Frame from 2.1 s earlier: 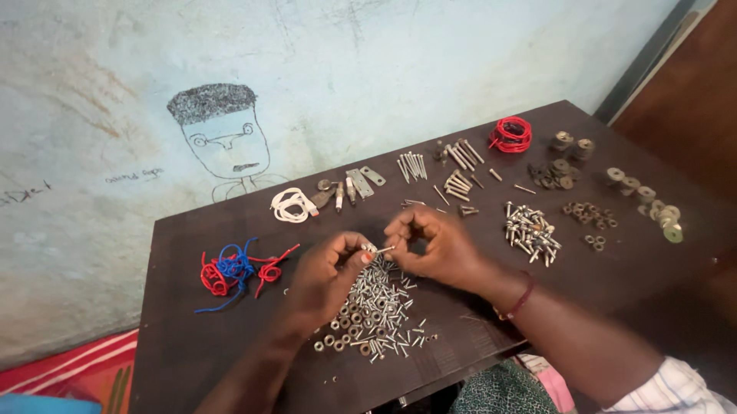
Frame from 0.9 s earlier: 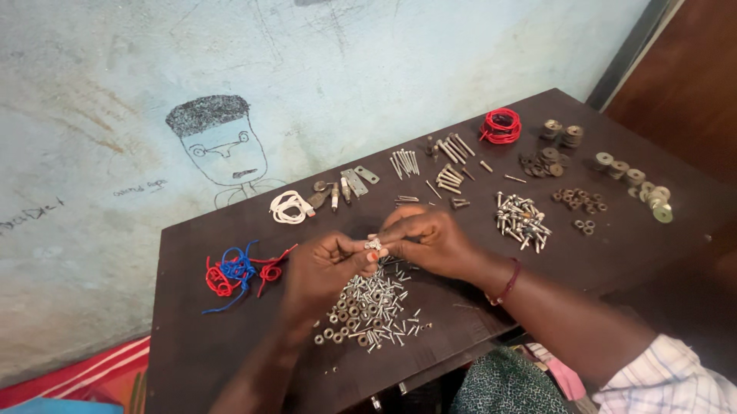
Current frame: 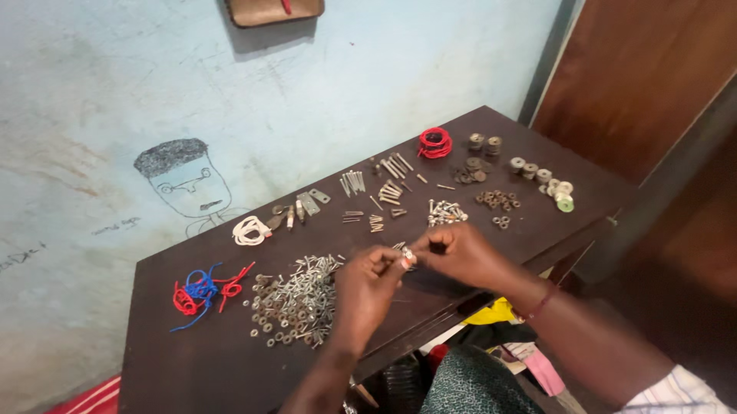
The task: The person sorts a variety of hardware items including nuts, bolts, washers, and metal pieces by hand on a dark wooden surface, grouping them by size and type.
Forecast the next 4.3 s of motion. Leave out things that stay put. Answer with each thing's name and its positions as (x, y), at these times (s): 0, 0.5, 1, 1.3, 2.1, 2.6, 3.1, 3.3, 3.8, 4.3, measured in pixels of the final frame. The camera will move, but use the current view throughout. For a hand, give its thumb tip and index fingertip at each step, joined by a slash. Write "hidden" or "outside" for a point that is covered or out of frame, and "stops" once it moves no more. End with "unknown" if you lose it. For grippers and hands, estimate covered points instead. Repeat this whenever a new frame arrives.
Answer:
bunch of short silver screws: (408, 255) (423, 277) (414, 280) (413, 280) (408, 277) (401, 274) stops
left hand: (407, 261)/(406, 258) (422, 281)/(420, 277) (413, 288)/(404, 287) (410, 291)/(395, 278) (411, 287)/(397, 288) (411, 282)/(398, 282) (303, 325)/(297, 317) (297, 353)/(297, 344) (313, 349)/(312, 335) (318, 346)/(318, 334)
right hand: (416, 257)/(410, 253) (432, 280)/(431, 273) (423, 285)/(423, 278) (421, 283)/(423, 278) (425, 281)/(431, 274) (422, 274)/(423, 264) (409, 292)/(408, 287) (376, 315)/(373, 305) (355, 316)/(347, 309) (342, 330)/(327, 319)

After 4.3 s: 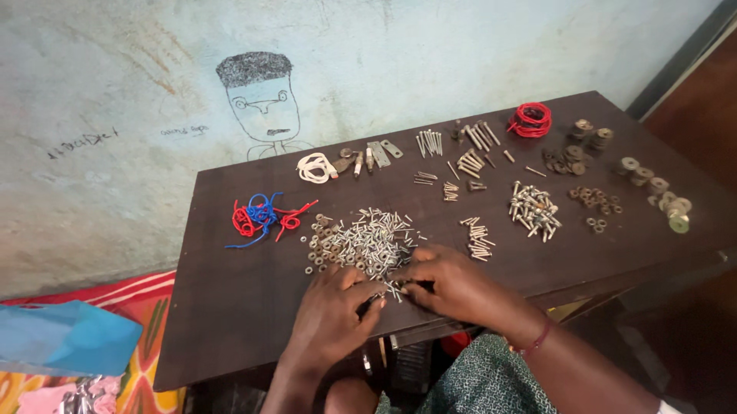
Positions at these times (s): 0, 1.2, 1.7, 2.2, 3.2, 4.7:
left hand: (379, 303)/(381, 290) (383, 299)/(380, 286) (368, 310)/(369, 292) (371, 305)/(372, 293) (390, 261)/(390, 256) (380, 267)/(379, 256)
right hand: (405, 292)/(392, 277) (407, 289)/(402, 282) (416, 299)/(408, 285) (406, 296)/(402, 279) (400, 263)/(397, 253) (405, 260)/(400, 252)

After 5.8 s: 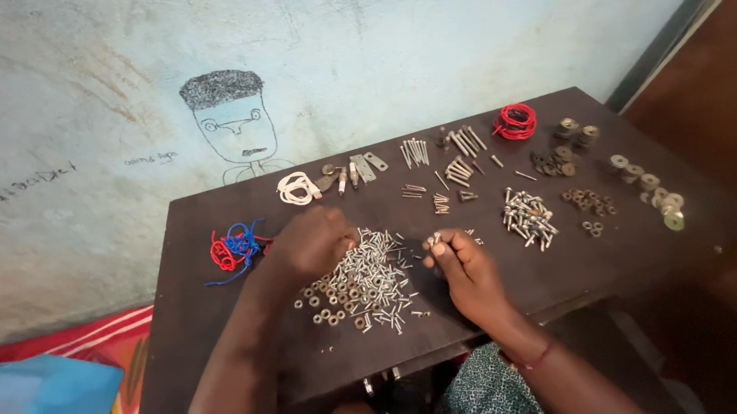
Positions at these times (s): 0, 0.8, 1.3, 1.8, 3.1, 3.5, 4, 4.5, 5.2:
bunch of silver screws: (433, 240) (424, 250) (415, 251) (410, 256) (506, 232) (500, 233) (499, 254) (492, 259) (485, 256)
small screw: hidden hidden (397, 261) (403, 260) (438, 213) stops
left hand: (348, 243)/(353, 244) (378, 257)/(377, 253) (385, 262)/(384, 256) (400, 264)/(399, 257) (435, 215)/(431, 216) (435, 214)/(434, 221) (437, 221)/(434, 222) (415, 245)/(412, 238) (335, 249)/(338, 243)
right hand: (438, 247)/(429, 247) (428, 258)/(423, 255) (419, 259)/(420, 256) (419, 260)/(418, 261) (508, 240)/(504, 238) (502, 241)/(499, 241) (508, 265)/(510, 262) (504, 260)/(503, 250) (490, 255)/(491, 247)

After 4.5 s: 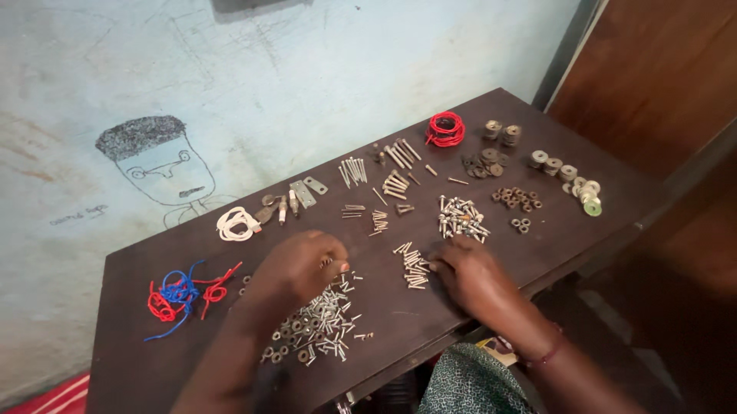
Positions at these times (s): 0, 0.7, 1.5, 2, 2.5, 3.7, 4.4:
left hand: (342, 266)/(338, 260) (267, 283)/(270, 275) (279, 359)/(286, 353) (288, 355)/(285, 351) (283, 361)/(278, 358) (266, 281)/(255, 278) (295, 267)/(295, 251)
right hand: (433, 265)/(432, 256) (421, 262)/(422, 254) (330, 335)/(332, 325) (347, 310)/(347, 302) (358, 284)/(357, 275) (349, 273)/(363, 269) (303, 264)/(307, 265)

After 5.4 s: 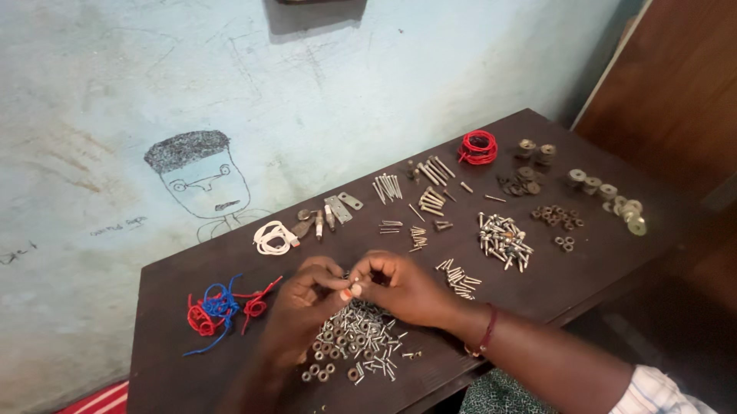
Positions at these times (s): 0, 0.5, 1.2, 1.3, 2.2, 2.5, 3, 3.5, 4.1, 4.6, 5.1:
thin dark nail: (350, 283) (353, 291) (354, 279) (356, 274) (393, 235) stops
left hand: (346, 299)/(342, 290) (350, 306)/(343, 294) (347, 286)/(347, 276) (350, 282)/(349, 272) (328, 278)/(332, 271) (318, 276)/(321, 268) (290, 299)/(297, 292) (277, 302)/(281, 295) (269, 305)/(265, 299) (274, 322)/(284, 308) (277, 322)/(294, 310)
right hand: (354, 290)/(356, 291) (353, 297)/(358, 299) (359, 290)/(360, 287) (358, 283)/(365, 279) (397, 236)/(403, 228) (396, 240)/(402, 234) (384, 274)/(381, 271) (317, 303)/(330, 297) (296, 311)/(299, 302) (297, 312)/(297, 302) (309, 287)/(301, 283)

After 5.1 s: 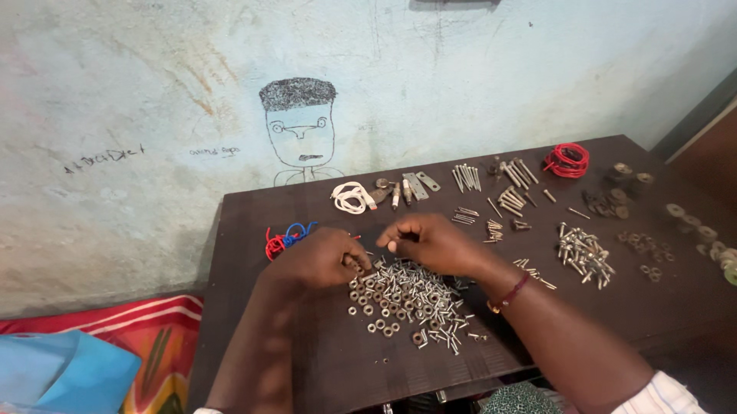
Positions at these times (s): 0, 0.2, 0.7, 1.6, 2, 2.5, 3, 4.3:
small rusty nut: (360, 269) (359, 269) (367, 259) (571, 254) (668, 252) (662, 250) (646, 251) hidden
left hand: (350, 272)/(366, 266) (350, 271)/(363, 265) (362, 270)/(359, 265) (626, 294)/(624, 285) (661, 245)/(669, 242) (655, 251)/(660, 244) (642, 244)/(646, 243) (345, 281)/(351, 272)
right hand: (389, 248)/(380, 243) (391, 249)/(382, 240) (389, 249)/(383, 241) (724, 276)/(733, 258) (673, 261)/(692, 258) (679, 265)/(693, 253) (677, 270)/(686, 258) (487, 296)/(477, 285)

